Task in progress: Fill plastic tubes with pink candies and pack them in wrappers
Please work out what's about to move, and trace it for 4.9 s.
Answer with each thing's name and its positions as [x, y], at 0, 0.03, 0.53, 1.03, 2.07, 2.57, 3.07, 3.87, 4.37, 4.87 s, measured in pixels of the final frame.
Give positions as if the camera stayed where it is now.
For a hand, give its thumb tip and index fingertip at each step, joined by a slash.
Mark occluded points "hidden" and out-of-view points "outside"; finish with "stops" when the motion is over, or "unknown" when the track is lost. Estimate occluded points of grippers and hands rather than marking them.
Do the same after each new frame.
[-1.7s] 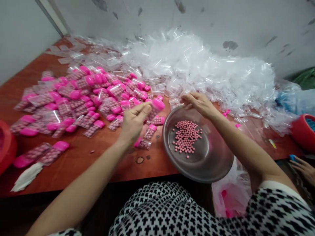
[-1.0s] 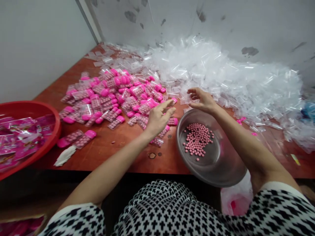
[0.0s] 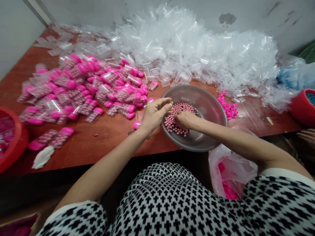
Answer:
clear plastic tube: [175, 119] [174, 118] [182, 108] [196, 115] [196, 109] [192, 108] [194, 112] [192, 117] [194, 117] [192, 111]
pink plastic cap: hidden hidden hidden hidden hidden [230, 115] [228, 95] [198, 113] [203, 118] [194, 104]
left hand: [176, 104]/[173, 101] [175, 104]/[173, 101] [181, 109]/[183, 100] [202, 117]/[199, 112] [197, 109]/[195, 105] [192, 93]/[196, 107] [203, 114]/[201, 112] [190, 122]/[197, 121] [201, 121]/[198, 124] [198, 111]/[194, 111]
right hand: [179, 121]/[178, 121] [177, 121]/[175, 120] [184, 114]/[181, 104] [199, 122]/[196, 112] [228, 112]/[226, 112] [227, 117]/[231, 120] [225, 103]/[222, 99] [198, 120]/[199, 120] [199, 124]/[188, 108] [188, 117]/[193, 97]

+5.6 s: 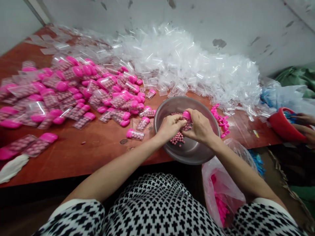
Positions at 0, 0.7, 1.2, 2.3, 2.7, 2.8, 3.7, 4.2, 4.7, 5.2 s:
clear plastic tube: hidden [161, 92] [162, 95] [161, 129] [179, 121] [183, 120] [183, 120] [182, 123] [182, 125] [185, 127]
pink plastic cap: hidden hidden hidden hidden hidden hidden [217, 134] [214, 132] [211, 137] [191, 122]
left hand: [187, 122]/[187, 123] [137, 101]/[136, 92] [147, 110]/[145, 102] [147, 114]/[149, 107] [177, 124]/[180, 118] [184, 124]/[184, 120] [188, 121]/[183, 116] [186, 123]/[183, 119] [187, 125]/[183, 121] [190, 132]/[190, 129]
right hand: [183, 126]/[183, 111] [164, 96]/[161, 90] [161, 96]/[162, 94] [162, 136]/[159, 130] [177, 126]/[176, 119] [180, 127]/[180, 119] [216, 128]/[214, 128] [214, 134]/[212, 131] [210, 138]/[210, 135] [195, 132]/[193, 122]

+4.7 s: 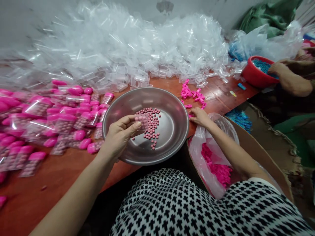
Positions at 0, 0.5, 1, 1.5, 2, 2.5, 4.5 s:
clear plastic tube: [141, 123] [142, 124] [141, 116] [140, 122] [135, 132] [137, 130] hidden
pink plastic cap: [190, 117] [141, 118] [159, 115] [143, 112] [141, 125] [143, 123] hidden
left hand: [143, 122]/[142, 118] [147, 129]/[151, 124] [142, 118]/[148, 113] [144, 123]/[148, 117] [140, 132]/[147, 130] [142, 132]/[147, 128] [60, 109]/[42, 95]
right hand: [190, 118]/[189, 115] [148, 128]/[145, 116] [158, 128]/[158, 123] [146, 124]/[146, 117] [146, 136]/[145, 133] [146, 134]/[144, 128] [137, 83]/[131, 81]

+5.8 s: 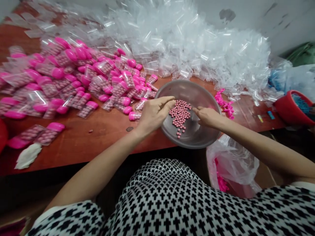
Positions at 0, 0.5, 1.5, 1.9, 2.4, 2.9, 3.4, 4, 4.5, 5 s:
clear plastic tube: [195, 115] [168, 114] [192, 109] [190, 108] [190, 110] [192, 112] [184, 114] [183, 108] [189, 116] [179, 106]
pink plastic cap: hidden hidden hidden hidden [215, 113] [206, 107] [190, 112] [196, 107] [196, 112] [185, 101]
left hand: [178, 103]/[178, 104] [167, 101]/[170, 98] [196, 111]/[195, 104] [194, 108]/[189, 103] [193, 106]/[189, 103] [199, 112]/[197, 108] [189, 115]/[193, 113] [191, 108]/[191, 103] [190, 115]/[195, 110] [180, 103]/[186, 99]
right hand: [197, 119]/[192, 112] [166, 118]/[163, 113] [195, 112]/[191, 109] [214, 107]/[211, 97] [212, 113]/[212, 114] [208, 107]/[209, 105] [191, 118]/[190, 115] [207, 117]/[203, 103] [200, 112]/[188, 115] [191, 98]/[178, 101]

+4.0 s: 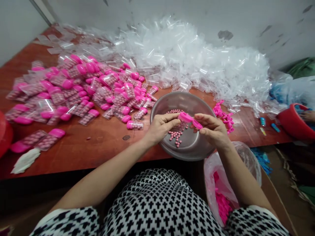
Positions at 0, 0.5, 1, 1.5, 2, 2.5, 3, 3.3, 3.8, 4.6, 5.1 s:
clear plastic tube: [177, 120] [183, 129] [173, 119] hidden hidden hidden hidden hidden hidden hidden hidden
pink plastic cap: [189, 119] [189, 125] [178, 114] hidden hidden hidden hidden hidden hidden hidden hidden
clear plastic tube: hidden hidden hidden [183, 85] [187, 81] [187, 110] [180, 122] [165, 121] [181, 115] [179, 127] [167, 118]
left hand: [184, 120]/[185, 115] [184, 127]/[189, 123] [173, 116]/[179, 111] [145, 105]/[143, 95] [151, 100]/[150, 88] [188, 111]/[183, 112] [169, 108]/[167, 107] [165, 105]/[164, 105] [180, 117]/[182, 111] [174, 113]/[176, 110] [166, 107]/[166, 99]
right hand: [199, 130]/[196, 116] [193, 125]/[182, 127] [183, 112]/[172, 113] [182, 88]/[184, 83] [184, 84]/[185, 75] [186, 117]/[186, 106] [180, 124]/[182, 125] [163, 125]/[162, 122] [181, 120]/[178, 112] [180, 132]/[180, 127] [166, 123]/[163, 120]

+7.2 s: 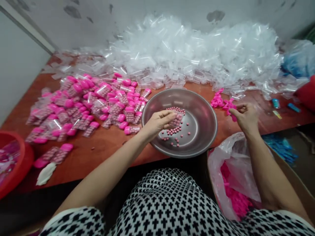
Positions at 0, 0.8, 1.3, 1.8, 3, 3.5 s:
pink plastic cap: [233, 114] [184, 117] [181, 125] [183, 114] hidden hidden
left hand: [179, 114]/[179, 115] [178, 123]/[182, 119] [179, 126]/[182, 128] [176, 119]/[179, 112] [137, 99]/[134, 90] [141, 103]/[138, 94]
right hand: [227, 109]/[229, 106] [180, 120]/[180, 110] [179, 128]/[181, 128] [192, 122]/[191, 114] [188, 80]/[190, 80] [179, 73]/[182, 70]

